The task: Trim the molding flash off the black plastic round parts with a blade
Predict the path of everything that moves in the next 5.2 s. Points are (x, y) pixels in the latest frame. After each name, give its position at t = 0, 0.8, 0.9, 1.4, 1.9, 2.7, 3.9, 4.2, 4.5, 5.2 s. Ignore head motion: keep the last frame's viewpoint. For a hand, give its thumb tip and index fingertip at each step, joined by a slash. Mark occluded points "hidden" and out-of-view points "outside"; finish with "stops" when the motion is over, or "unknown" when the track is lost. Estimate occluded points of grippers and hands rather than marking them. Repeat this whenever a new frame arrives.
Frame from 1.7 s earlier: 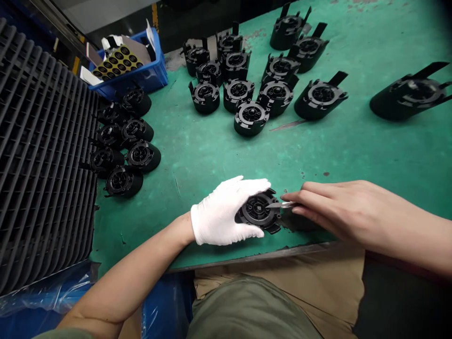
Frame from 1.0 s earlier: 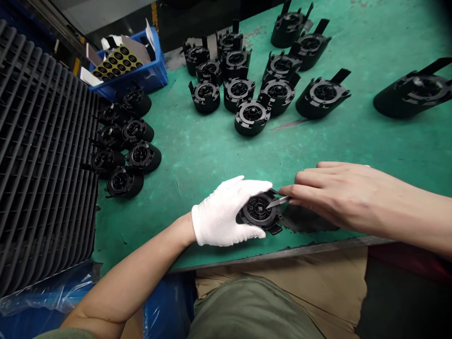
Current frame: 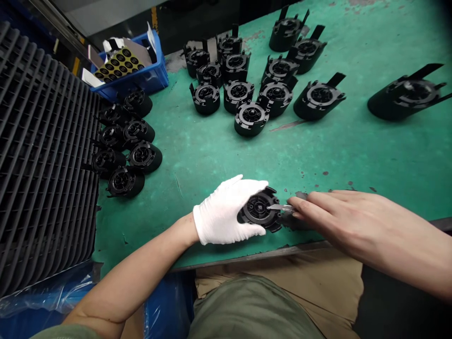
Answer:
black round plastic part: (260, 208) (261, 208) (260, 208) (260, 206) (260, 212) (253, 199) stops
metal utility knife: (285, 207) (288, 206) (288, 205) (293, 202) (276, 196) (273, 206) (270, 207) (269, 204) (268, 202) (282, 208)
left hand: (269, 238)/(269, 188) (270, 239)/(271, 189) (270, 239)/(270, 189) (270, 241)/(268, 183) (269, 257)/(262, 185) (276, 238)/(260, 187) (272, 234)/(265, 186) (270, 234)/(263, 188) (270, 232)/(259, 191) (269, 230)/(258, 187)
right hand: (316, 209)/(290, 207) (297, 211)/(288, 207) (295, 212)/(289, 208) (303, 218)/(290, 210) (287, 202)/(277, 194) (280, 210)/(281, 209) (301, 213)/(285, 219) (296, 204)/(289, 219) (287, 197)/(288, 211) (302, 214)/(279, 203)

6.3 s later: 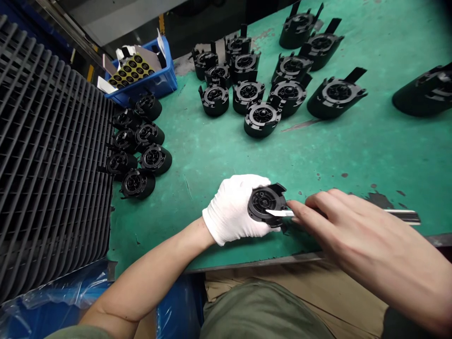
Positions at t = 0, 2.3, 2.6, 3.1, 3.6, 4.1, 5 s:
black round plastic part: (266, 203) hidden hidden hidden (264, 195) (270, 211) (269, 210)
metal utility knife: (288, 214) hidden hidden hidden hidden (313, 215) (291, 222)

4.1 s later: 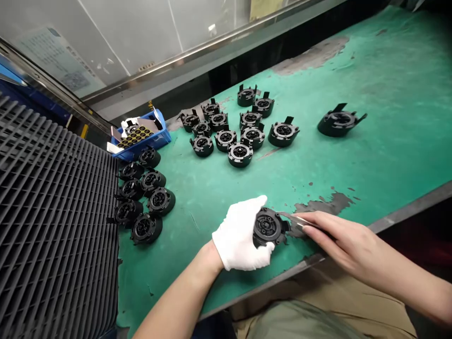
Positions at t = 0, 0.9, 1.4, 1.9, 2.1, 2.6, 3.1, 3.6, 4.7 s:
metal utility knife: (299, 221) (285, 231) (292, 227) (284, 240) (296, 224) (285, 209) (286, 216) (285, 222) (286, 226)
left hand: (272, 248)/(266, 197) (290, 262)/(264, 208) (291, 263)/(263, 208) (291, 264)/(262, 208) (295, 262)/(266, 213) (282, 257)/(267, 195) (259, 233)/(278, 207) (258, 230)/(278, 213) (260, 232)/(276, 212)
right hand: (303, 226)/(289, 220) (302, 242)/(292, 236) (305, 238)/(294, 227) (300, 250)/(289, 243) (308, 235)/(297, 225) (296, 204)/(282, 205) (298, 203)/(282, 210) (298, 216)/(277, 216) (317, 225)/(285, 218)

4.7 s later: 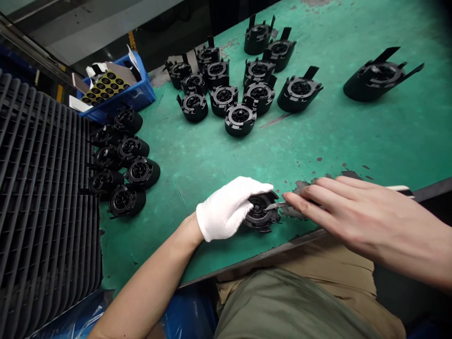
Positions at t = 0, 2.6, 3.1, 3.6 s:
metal utility knife: (284, 204) hidden (284, 209) (295, 201)
left hand: (253, 210)/(276, 189) (281, 253)/(268, 192) (280, 254)/(268, 190) (281, 251)/(262, 202)

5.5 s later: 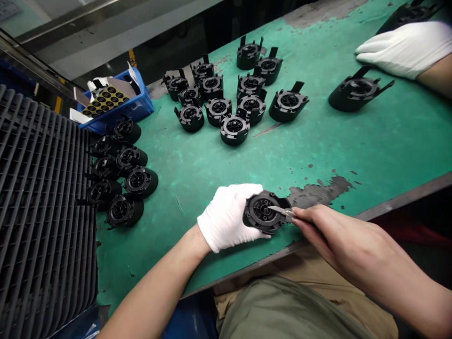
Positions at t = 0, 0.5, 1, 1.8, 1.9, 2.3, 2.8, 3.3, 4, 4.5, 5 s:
metal utility knife: hidden (287, 214) (291, 217) (279, 201) (279, 203) (281, 209) (284, 214) (283, 218) (283, 224) (287, 220) (282, 206)
left hand: (274, 238)/(266, 206) (271, 235)/(266, 204) (276, 238)/(261, 200) (279, 237)/(262, 210) (279, 236)/(263, 210) (278, 234)/(264, 210) (279, 232)/(269, 211) (278, 233)/(269, 210) (281, 239)/(265, 207) (284, 244)/(257, 210) (277, 231)/(262, 203)

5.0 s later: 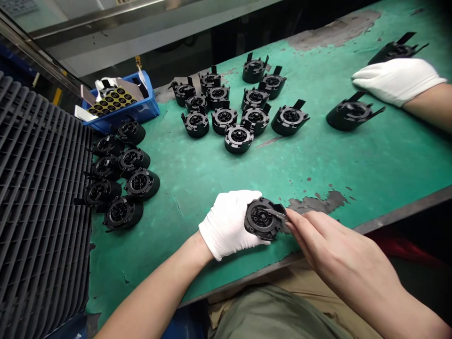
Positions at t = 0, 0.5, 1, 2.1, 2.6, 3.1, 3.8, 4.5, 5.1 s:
black round plastic part: (263, 218) (263, 218) (262, 218) (263, 219) (263, 219) (261, 221) (261, 217) (269, 230) (261, 224)
metal utility knife: (281, 217) (281, 217) (280, 217) (281, 221) (281, 226) (282, 226) (288, 229) (282, 195) (295, 248)
left hand: (275, 241)/(262, 212) (275, 234)/(264, 216) (274, 233)/(263, 216) (273, 250)/(249, 212) (276, 254)/(248, 213) (273, 251)/(250, 216) (279, 257)/(256, 203) (276, 267)/(266, 204) (276, 263)/(254, 234)
right hand: (292, 224)/(286, 213) (299, 223)/(286, 215) (316, 229)/(287, 215) (318, 235)/(286, 218) (318, 242)/(286, 223) (307, 240)/(288, 224) (301, 246)/(290, 227) (283, 203)/(273, 189) (301, 250)/(293, 237)

